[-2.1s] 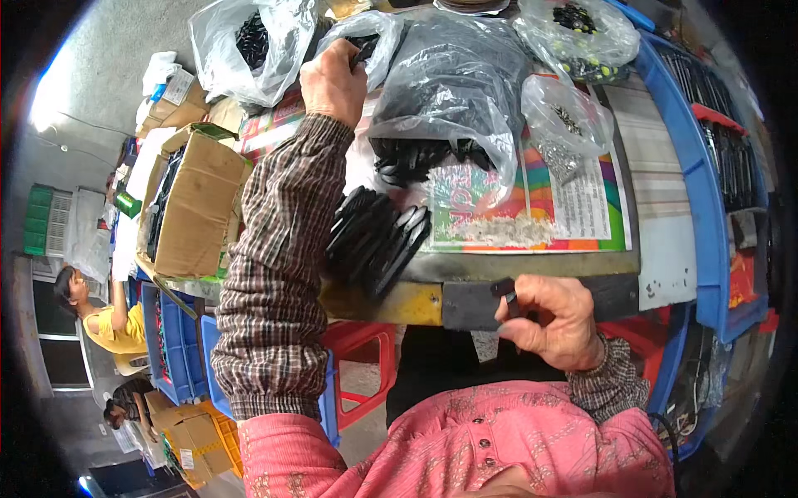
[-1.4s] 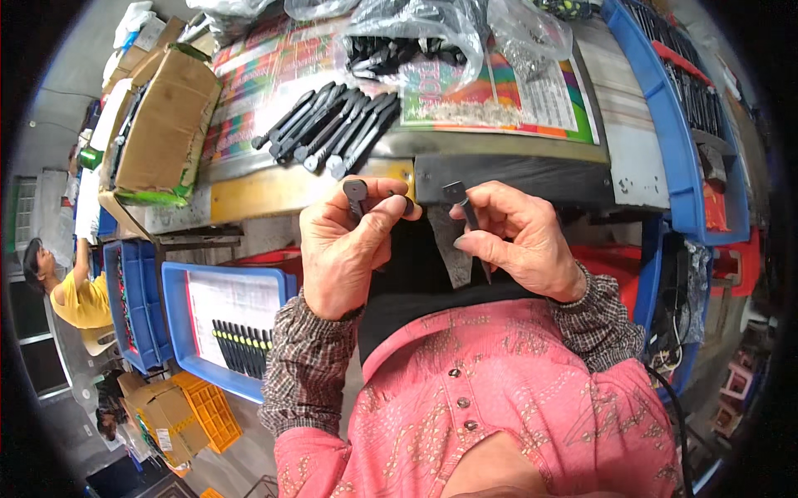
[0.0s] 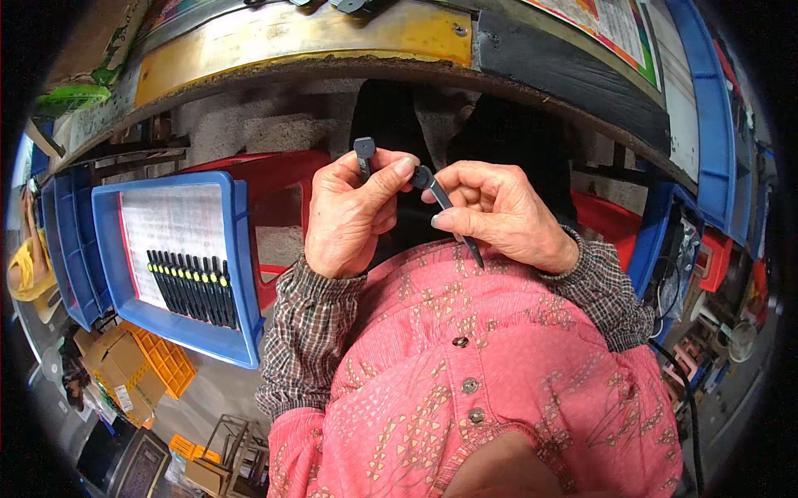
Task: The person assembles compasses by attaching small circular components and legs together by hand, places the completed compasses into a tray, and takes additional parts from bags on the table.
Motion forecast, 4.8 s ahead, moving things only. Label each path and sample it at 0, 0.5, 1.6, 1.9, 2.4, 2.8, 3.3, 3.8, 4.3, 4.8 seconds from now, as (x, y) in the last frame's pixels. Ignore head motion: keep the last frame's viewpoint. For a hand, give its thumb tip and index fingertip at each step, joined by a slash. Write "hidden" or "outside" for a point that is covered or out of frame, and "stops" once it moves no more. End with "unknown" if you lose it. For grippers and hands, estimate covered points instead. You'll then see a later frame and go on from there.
left hand: (404, 165)/(408, 162) (404, 165)/(408, 166) (398, 167)/(403, 170) (400, 172)/(401, 173) (400, 171)/(402, 170) (395, 168)/(402, 170) (400, 174)/(402, 172) (402, 170)/(402, 164) (383, 166)/(389, 164) (397, 162)/(400, 165)
right hand: (438, 225)/(428, 202) (431, 218)/(429, 208) (425, 214)/(419, 202) (425, 217)/(418, 205) (424, 216)/(416, 201) (423, 218)/(416, 203) (424, 218)/(415, 205) (423, 215)/(416, 201) stops

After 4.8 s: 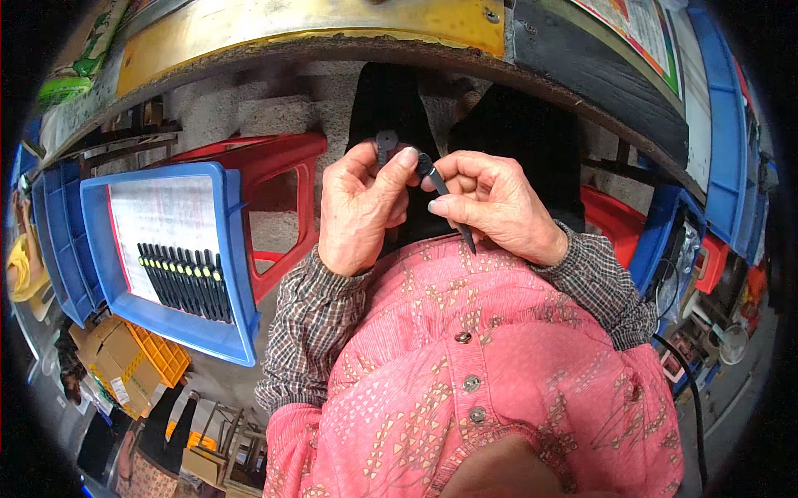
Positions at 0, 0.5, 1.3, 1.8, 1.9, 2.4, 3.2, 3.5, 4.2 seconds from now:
black compass leg with flat hinge head: (383, 154) (380, 161) (382, 175) (407, 187) (412, 188) (424, 195) (431, 192) stops
small black disc with stem: (421, 163) (419, 166) (427, 156) (430, 156) (430, 156) (432, 150) stops
left hand: (408, 155)/(410, 157) (411, 161)/(414, 163) (389, 182)/(405, 181) (416, 197)/(419, 183) (420, 198)/(424, 185) (433, 193)/(437, 183) (437, 190)/(444, 179) (437, 189)/(445, 177) (435, 183)/(440, 181)
right hand: (437, 208)/(428, 189) (434, 209)/(426, 190) (440, 206)/(429, 172) (438, 209)/(431, 169) (438, 210)/(429, 168) (438, 206)/(430, 163) (436, 206)/(429, 155) stops

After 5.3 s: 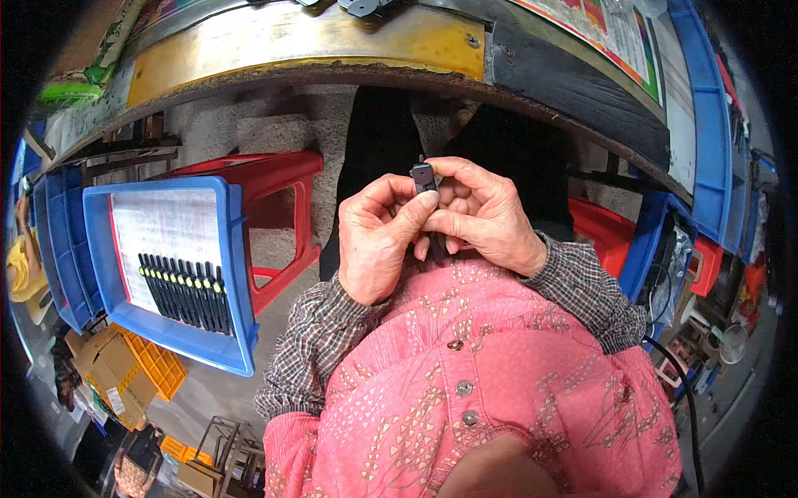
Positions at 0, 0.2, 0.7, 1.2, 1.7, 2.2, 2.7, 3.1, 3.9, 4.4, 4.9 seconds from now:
small black disc with stem: (421, 164) (424, 164) (427, 169) (440, 178) (442, 178) (443, 180) (445, 180) (442, 181) (446, 183) (441, 180) (439, 180)
left hand: (430, 195)/(433, 194) (431, 197)/(432, 195) (431, 203)/(429, 204) (437, 209)/(425, 206) stops
right hand: (429, 218)/(420, 169) (433, 215)/(423, 165) (434, 203)/(423, 173) (437, 192)/(438, 181) (439, 191)/(439, 183) (439, 192)/(440, 185) (440, 192)/(443, 189) (436, 192)/(438, 185) (440, 194)/(438, 190) (437, 195)/(430, 182) (448, 171)/(435, 181)

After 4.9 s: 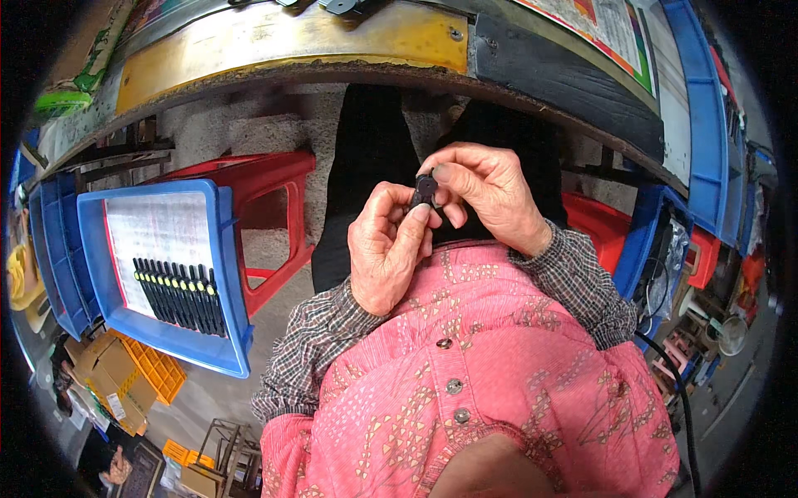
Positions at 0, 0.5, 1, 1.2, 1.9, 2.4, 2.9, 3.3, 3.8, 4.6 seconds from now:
black compass leg with flat hinge head: (419, 202) (414, 202) (415, 200) (414, 200) (417, 202) (406, 204) stops
black compass leg with pointed tip: (424, 205) (419, 207) (418, 205) (418, 205) (422, 206) (410, 210) (407, 212) (410, 213) stops
small black disc with stem: (429, 177) (425, 174) (425, 171) (424, 171) (424, 177) (411, 166) (401, 162) (406, 162) (411, 164) (412, 166)
left hand: (426, 209)/(423, 204) (421, 208)/(422, 203) (422, 206)/(417, 202) (420, 207)/(419, 202) (421, 207)/(420, 203) (411, 202)/(409, 197) (400, 191)/(402, 187) (403, 194)/(402, 190) (405, 200)/(405, 194) (401, 203)/(399, 192)
right hand: (437, 168)/(425, 178) (424, 190)/(422, 188) (424, 189)/(422, 187) (425, 185)/(421, 185) (432, 168)/(415, 165) (424, 196)/(421, 192) (410, 207)/(412, 210) (413, 208)/(415, 211) (415, 208)/(418, 211) (415, 206)/(412, 201)

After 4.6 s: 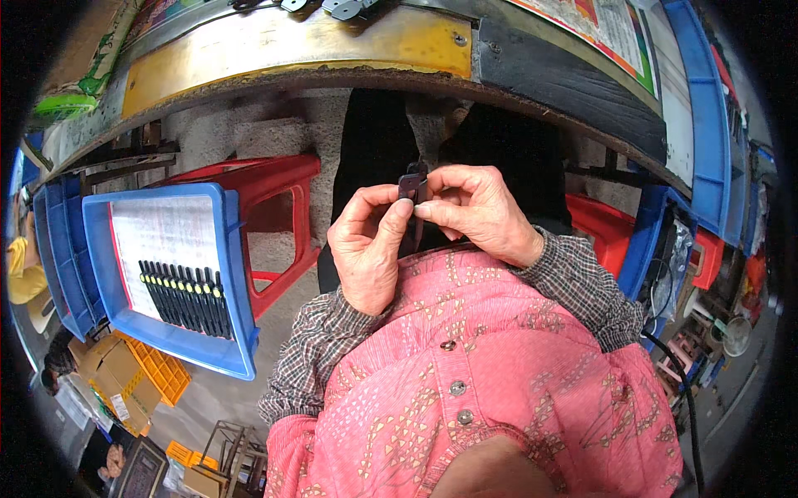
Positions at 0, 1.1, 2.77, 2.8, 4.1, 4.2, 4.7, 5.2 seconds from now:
black compass leg with flat hinge head: (408, 208) (374, 186) (395, 229) (395, 229) (402, 224) stops
small black disc with stem: (418, 169) (408, 173) (396, 180) (396, 180) (395, 175) stops
left hand: (407, 206)/(404, 195) (406, 176)/(403, 177) (393, 217)/(397, 212) (393, 216)/(397, 211) (398, 210)/(400, 208) stops
right hand: (420, 209)/(418, 204) (415, 217)/(429, 218) (408, 227)/(393, 194) stops

